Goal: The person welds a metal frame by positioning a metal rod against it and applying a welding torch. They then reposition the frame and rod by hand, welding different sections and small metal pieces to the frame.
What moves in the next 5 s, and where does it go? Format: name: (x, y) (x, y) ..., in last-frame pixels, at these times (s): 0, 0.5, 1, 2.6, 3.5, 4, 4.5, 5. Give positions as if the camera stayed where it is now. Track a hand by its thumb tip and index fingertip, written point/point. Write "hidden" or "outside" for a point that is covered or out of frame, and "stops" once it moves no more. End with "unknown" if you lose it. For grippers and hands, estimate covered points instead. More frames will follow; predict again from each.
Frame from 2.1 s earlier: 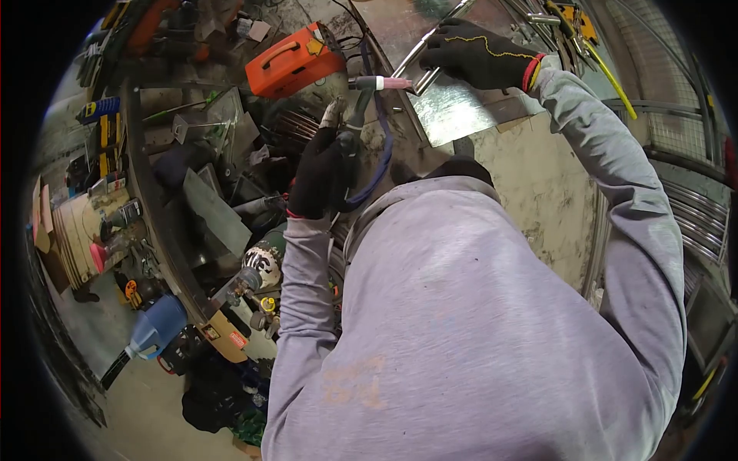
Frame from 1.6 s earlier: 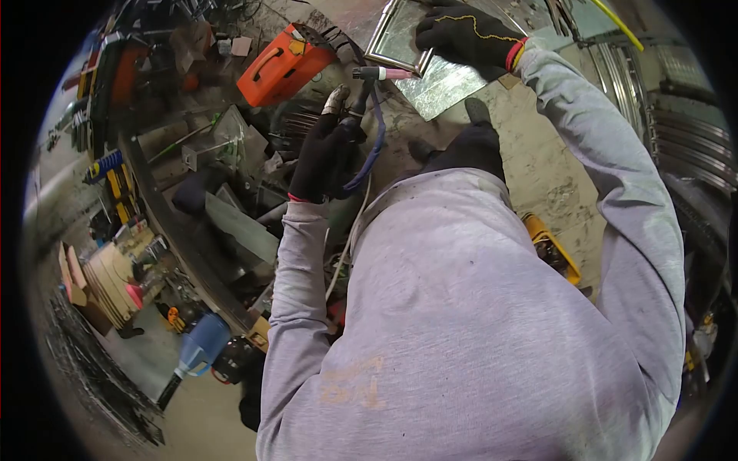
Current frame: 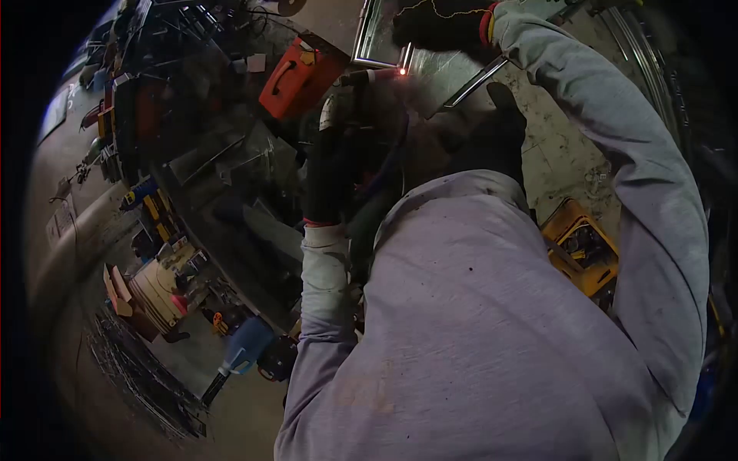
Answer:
TIG welding torch with pink nozzle: (356, 90) (356, 91) (356, 92) (321, 130) (306, 105) (302, 103) (306, 97) (302, 101)
rectangular steel tube frame: hidden (384, 35) (378, 32) (376, 38) (344, 45) (348, 44) (348, 43) (353, 39)
left hand: (361, 141)/(365, 129) (347, 134)/(355, 126) (349, 138)/(352, 123) (338, 172)/(323, 147) (311, 151)/(305, 125) (302, 144)/(311, 130) (303, 140)/(313, 126) (297, 137)/(304, 130)

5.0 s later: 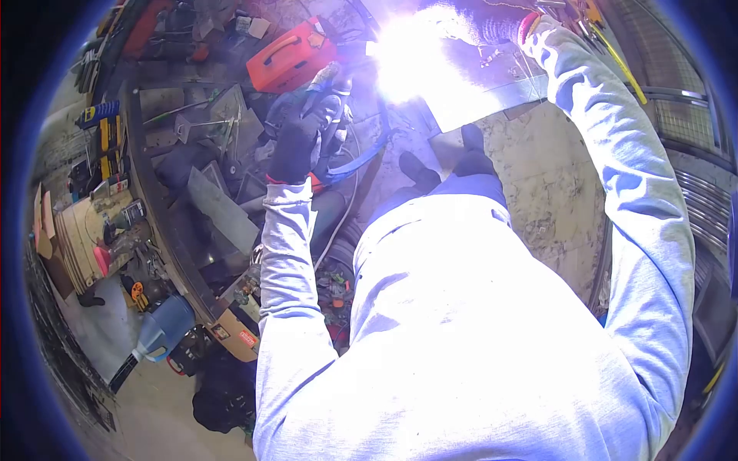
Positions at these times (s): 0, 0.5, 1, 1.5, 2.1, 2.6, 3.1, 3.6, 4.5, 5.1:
TIG welding torch with pink nozzle: (349, 66) (353, 62) (355, 66) (346, 67) (362, 85) (363, 81) (363, 83) (363, 83) (297, 157) (307, 160)
rectangular steel tube frame: (426, 37) (424, 37) (424, 38) (421, 36) (420, 38) (420, 38) (419, 38) (420, 38) (441, 38) (455, 50)
left hand: (328, 97)/(333, 96) (335, 107)/(333, 78) (340, 108)/(347, 108) (342, 112)/(350, 113) (363, 133)/(354, 109) (368, 127)/(346, 97) (367, 127)/(345, 100) (369, 127)/(349, 100) (321, 185)/(322, 172) (330, 188)/(307, 172)
right hand: (439, 29)/(420, 26) (446, 30)/(424, 29) (447, 31)/(427, 31) (441, 27)/(422, 27) (440, 27)/(422, 25) (438, 28)/(420, 27) (436, 26)/(418, 24) (436, 26)/(417, 25) (463, 43)/(448, 39) (495, 65)/(478, 48)

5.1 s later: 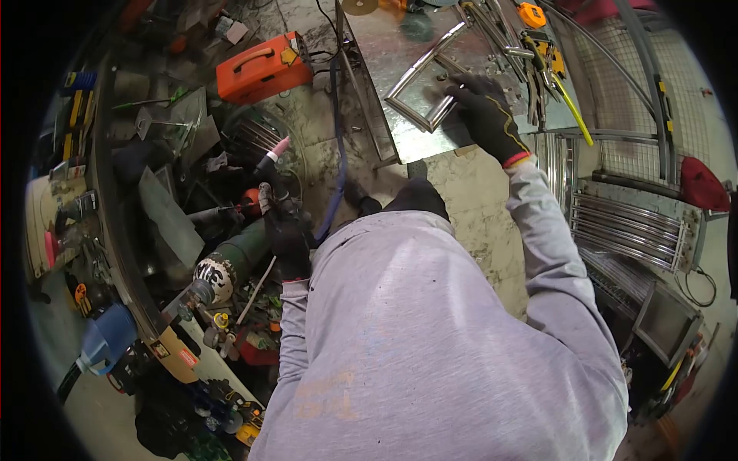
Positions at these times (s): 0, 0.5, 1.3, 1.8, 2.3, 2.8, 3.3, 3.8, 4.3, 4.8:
TIG welding torch with pink nozzle: (271, 175) (262, 161) (255, 172) (264, 168) (262, 172) (260, 174) (256, 176) (259, 168) (270, 168) (260, 139)
rectangular steel tube frame: (429, 90) (436, 89) (434, 89) (432, 90) (442, 102) (430, 95) stops
left hand: (290, 207)/(268, 188) (279, 186)/(259, 169) (279, 195)/(258, 178) (287, 198)/(271, 179) (280, 199)/(267, 183) (277, 200)/(268, 186) (277, 201)/(271, 190) (278, 192)/(277, 185) (298, 197)/(295, 190) (309, 178)/(311, 163)
right hand: (462, 107)/(451, 91) (486, 152)/(472, 142) (465, 108)/(454, 107) (462, 102)/(453, 103) (458, 101)/(461, 106) (449, 89)/(452, 80) (440, 86)/(453, 78) (440, 89)/(453, 80) (486, 78)/(496, 72) (512, 115)/(514, 110)

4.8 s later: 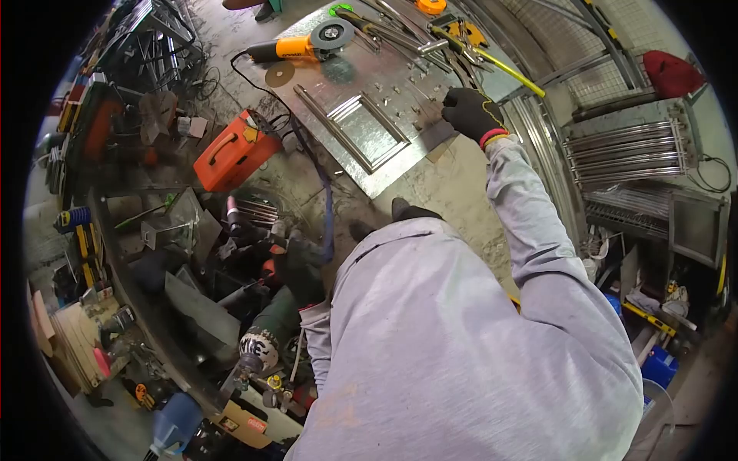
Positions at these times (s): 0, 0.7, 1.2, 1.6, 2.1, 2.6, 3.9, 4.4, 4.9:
TIG welding torch with pink nozzle: (246, 227) (283, 230) (286, 213) (250, 184) (243, 155) (270, 120) (357, 131) (352, 113) (260, 131)
thin metal filler rod: hidden hidden (464, 122) (444, 103) (443, 132) (426, 224) (372, 213) (413, 220) (387, 197)
left hand: (297, 244)/(294, 231) (336, 247)/(335, 246) (333, 228)/(332, 230) (285, 212)/(284, 204) (253, 192)/(246, 177) (253, 167)/(258, 151) (312, 132)/(343, 128) (308, 118)/(332, 112) (239, 160)/(244, 154)
right hand: (447, 111)/(448, 105) (439, 139)/(430, 120) (479, 117)/(460, 109) (464, 109)/(448, 108) (450, 124)/(442, 127) (410, 196)/(401, 196) (363, 203)/(369, 193) (398, 198)/(400, 182) (415, 204)/(401, 192)

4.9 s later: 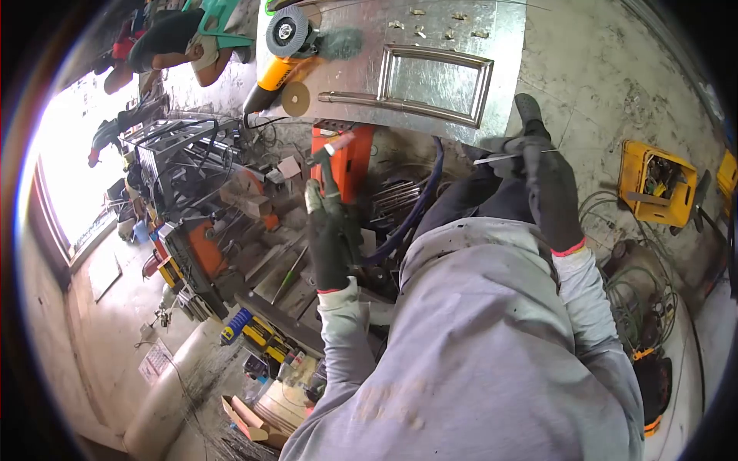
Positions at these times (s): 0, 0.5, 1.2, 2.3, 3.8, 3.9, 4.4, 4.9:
TIG welding torch with pink nozzle: (326, 168) (348, 170) (344, 162) (384, 159) (386, 141) stops
rectangular steel tube frame: (434, 85) (434, 85) (434, 85) (430, 91) (415, 95) stops
left hand: (331, 211)/(332, 198) (352, 212)/(352, 202) (356, 205)/(358, 198) (420, 192)/(401, 183) (421, 160)/(426, 157) (421, 160)/(427, 158) (426, 157)/(410, 151) (426, 160)/(409, 152)
right hand: (552, 149)/(525, 136) (509, 124)/(494, 116) (467, 56)/(459, 27) (432, 86)/(447, 78) (407, 97)/(429, 91) stops

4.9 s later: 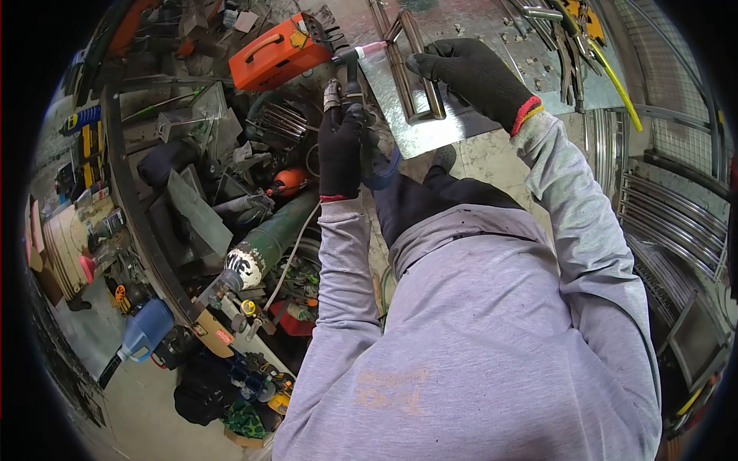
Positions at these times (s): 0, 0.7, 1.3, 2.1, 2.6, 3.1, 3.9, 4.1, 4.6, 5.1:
TIG welding torch with pink nozzle: (352, 69) (354, 71) (353, 70) (354, 70) (354, 70) (354, 69) (340, 90) (339, 81) (336, 84) (332, 83)
rectangular steel tube frame: (414, 69) (414, 70) (412, 70) (412, 69) (412, 69) (411, 68) (426, 70) (429, 72) stops
left hand: (359, 111)/(352, 95) (360, 111)/(355, 92) (359, 108)/(365, 109) (361, 110)/(348, 93) (362, 111)/(352, 94) (360, 108)/(361, 98) (351, 139)/(350, 128) (350, 123)/(339, 106) (347, 122)/(349, 116) (341, 127)/(346, 125)
right hand: (413, 64)/(429, 80) (409, 67)/(418, 69) (415, 64)/(423, 78) (412, 64)/(419, 77) (412, 63)/(422, 79) (411, 66)/(415, 70) (449, 61)/(455, 80) (455, 65)/(459, 81) (480, 63)/(477, 57) (563, 62)/(515, 49)

